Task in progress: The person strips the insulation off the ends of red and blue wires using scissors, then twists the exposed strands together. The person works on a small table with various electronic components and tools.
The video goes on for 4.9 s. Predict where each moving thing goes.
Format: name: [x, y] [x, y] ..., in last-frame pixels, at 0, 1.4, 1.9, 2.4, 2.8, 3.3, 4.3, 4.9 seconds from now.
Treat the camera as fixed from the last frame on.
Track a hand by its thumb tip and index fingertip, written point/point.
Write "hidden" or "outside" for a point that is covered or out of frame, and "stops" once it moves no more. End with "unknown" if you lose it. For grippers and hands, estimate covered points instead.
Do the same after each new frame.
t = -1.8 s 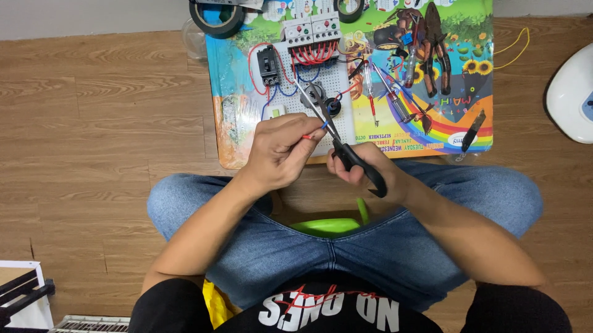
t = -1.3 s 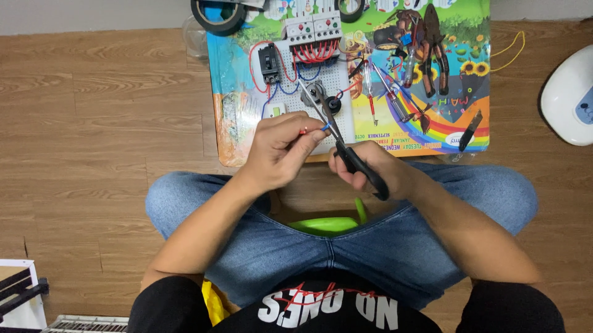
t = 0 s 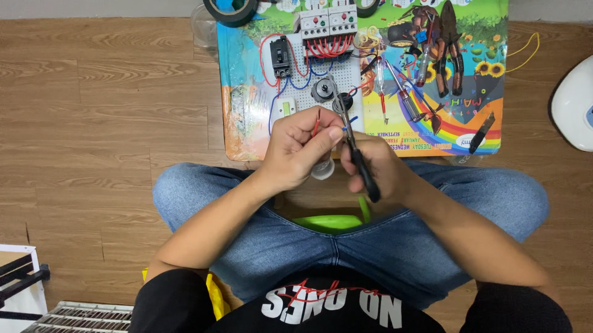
black-handled scissors: [354, 150] [448, 51] [425, 70] stops
white indicator lamp with red and blue wires: [322, 166] [325, 127] [295, 125] [299, 84] [303, 76] [318, 89] [342, 100] [345, 114]
black indicator lamp with red and blue wires: [344, 102] [344, 102] [344, 102] [344, 102] [344, 102] [344, 102] [345, 122] [342, 138]
left hand: [338, 131]/[345, 133] [342, 124]/[340, 124] [305, 90]/[313, 90] [303, 88]/[308, 98] [305, 82]/[313, 90] [322, 97]/[329, 101] [346, 106]/[352, 98] [352, 118]/[353, 127]
right hand: [352, 196]/[349, 175] [433, 49]/[433, 61] [416, 87]/[439, 105] [416, 88]/[450, 89] [361, 108]/[374, 101] [379, 91]/[396, 111] [352, 106]/[357, 99] [359, 124]/[358, 101]

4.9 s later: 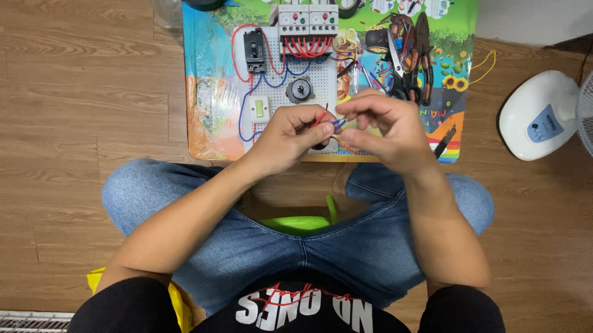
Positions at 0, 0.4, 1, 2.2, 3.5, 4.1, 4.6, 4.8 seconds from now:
white indicator lamp with red and blue wires: [326, 121] [321, 121] [283, 172] [298, 119] [307, 131] [265, 179] stops
black indicator lamp with red and blue wires: [320, 143] [322, 142] [315, 178] [304, 143] hidden [300, 169] [296, 170] [300, 175]
left hand: [333, 126]/[334, 136] [334, 127]/[335, 134] [325, 136]/[325, 152] [312, 121]/[313, 133] [321, 134]/[320, 142] [316, 140]/[309, 153] [312, 134]/[309, 146] [316, 142]/[312, 152]
right hand: [340, 134]/[339, 109] [339, 127]/[344, 122] [345, 134]/[336, 140] [376, 109]/[360, 132] [331, 146]/[335, 146] [330, 141]/[338, 135] [332, 146]/[330, 142] [337, 149]/[330, 153]

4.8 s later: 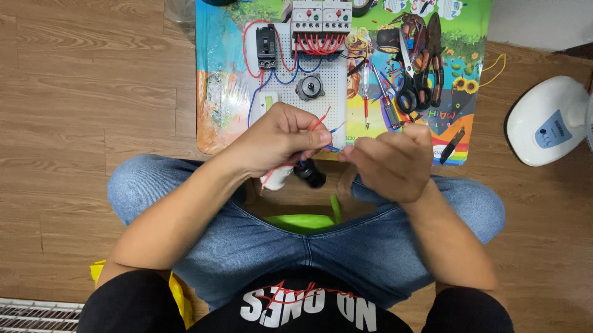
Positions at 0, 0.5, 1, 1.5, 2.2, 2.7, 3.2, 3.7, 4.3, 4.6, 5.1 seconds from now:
white indicator lamp with red and blue wires: [275, 178] [267, 175] [315, 135] [273, 185] [310, 122] [317, 131] [286, 185] [289, 186] [287, 184] [322, 146] [320, 152]
black indicator lamp with red and blue wires: [310, 173] [303, 164] [306, 174] [309, 183] [315, 154] [317, 156] [322, 177] [327, 173] [321, 169] [311, 177] [311, 171]
left hand: [329, 139]/[325, 150] [321, 130]/[318, 139] [333, 135]/[334, 145] [327, 138]/[321, 151] [328, 127]/[326, 140] [335, 138]/[333, 150] [337, 151]/[335, 162] [340, 152]/[335, 161] [337, 144]/[330, 157] [336, 157]/[330, 170] [333, 160]/[332, 171]
right hand: [351, 147]/[344, 151] [340, 152]/[352, 131] [349, 149]/[349, 157] [341, 147]/[337, 147] [352, 135]/[355, 124] [361, 138]/[360, 135] [354, 159]/[360, 157] [351, 159]/[355, 158] [351, 152]/[356, 148] [368, 142]/[364, 142] [346, 158]/[348, 162]

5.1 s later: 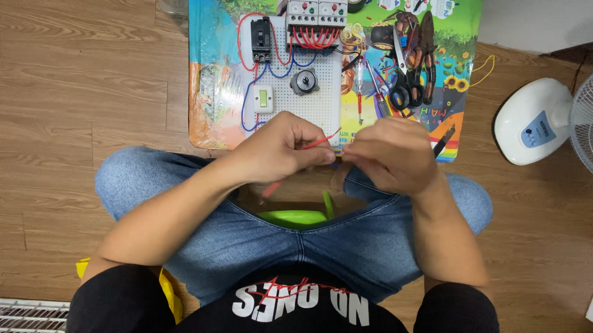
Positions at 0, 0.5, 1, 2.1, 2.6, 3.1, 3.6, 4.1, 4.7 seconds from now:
white indicator lamp with red and blue wires: [317, 143] [309, 123] [311, 139] [320, 138] [312, 134] [302, 127] [310, 140] [301, 121] [266, 176]
black indicator lamp with red and blue wires: [309, 163] [309, 157] hidden [305, 107] [307, 165] [317, 147] [308, 154] [300, 160] [303, 174]
left hand: [330, 152]/[329, 163] [324, 140]/[326, 145] [327, 145]/[330, 141] [328, 137]/[330, 144] [326, 147]/[326, 156] [326, 137]/[326, 140] [335, 148]/[331, 149] [319, 134]/[321, 137] [323, 146]/[324, 147]
right hand: [344, 149]/[346, 154] [352, 140]/[355, 125] [336, 140]/[343, 146] [344, 136]/[344, 141] [341, 142]/[340, 143] [344, 150]/[354, 115] [343, 144]/[342, 148] [373, 123]/[375, 118] [349, 147]/[349, 143]

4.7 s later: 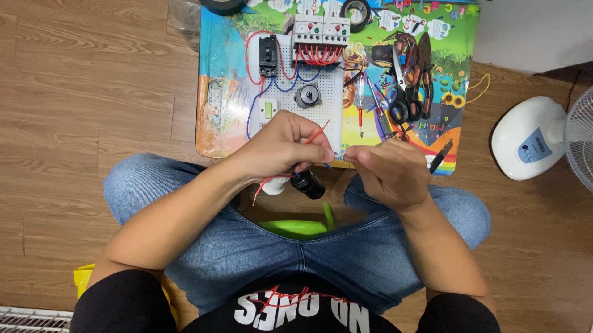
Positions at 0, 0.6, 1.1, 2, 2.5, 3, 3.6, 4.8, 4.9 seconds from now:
white indicator lamp with red and blue wires: [273, 185] [311, 138] [316, 147] [320, 149] [318, 151] [319, 149] [306, 178] [305, 169] [326, 124]
black indicator lamp with red and blue wires: [309, 184] hidden hidden [322, 178] hidden hidden [336, 161] [327, 154] [331, 155]
left hand: [328, 157]/[329, 158] [329, 141]/[325, 146] [333, 150]/[331, 156] [339, 166]/[337, 164] [339, 165]/[338, 163] [339, 163]/[339, 159] [334, 144]/[331, 141] [333, 125]/[341, 109] [336, 126]/[344, 104]
right hand: [353, 159]/[354, 154] [383, 123]/[383, 123] [354, 142]/[353, 137] [351, 158]/[354, 157] [352, 152]/[351, 155] [347, 151]/[348, 155] [348, 143]/[350, 149] [332, 149]/[333, 145] [336, 145]/[338, 139]

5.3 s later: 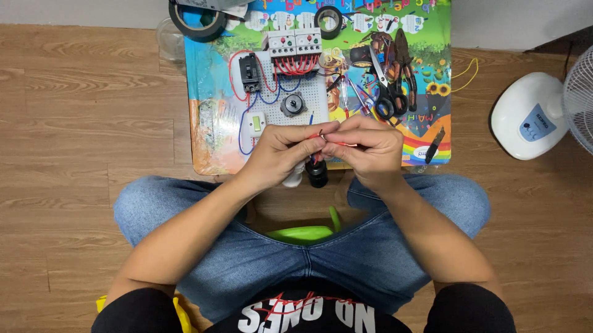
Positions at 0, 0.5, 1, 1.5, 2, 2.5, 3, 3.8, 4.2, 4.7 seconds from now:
white indicator lamp with red and blue wires: [293, 177] [280, 179] [296, 137] [268, 177] [294, 143] [285, 134] [293, 142] [293, 144] [301, 146] [295, 153]
black indicator lamp with red and blue wires: [317, 173] [309, 176] [298, 162] [295, 175] [299, 164] [295, 169] [300, 169] [307, 171] [309, 174] [313, 179]
left hand: [325, 140]/[333, 122] [313, 133]/[320, 130] [316, 143]/[319, 138] [307, 138]/[309, 143] [317, 148]/[322, 145] [308, 140]/[309, 144] [311, 145]/[315, 146] [317, 146]/[320, 147] [320, 157]/[328, 152] [323, 159]/[325, 158]
right hand: [319, 146]/[324, 135] [338, 131]/[337, 127] [329, 136]/[333, 141] [330, 142]/[336, 130] [328, 144]/[334, 148] [332, 139]/[345, 117] [328, 144]/[331, 146] [337, 144]/[335, 141] [343, 139]/[339, 139] [337, 152]/[339, 154]

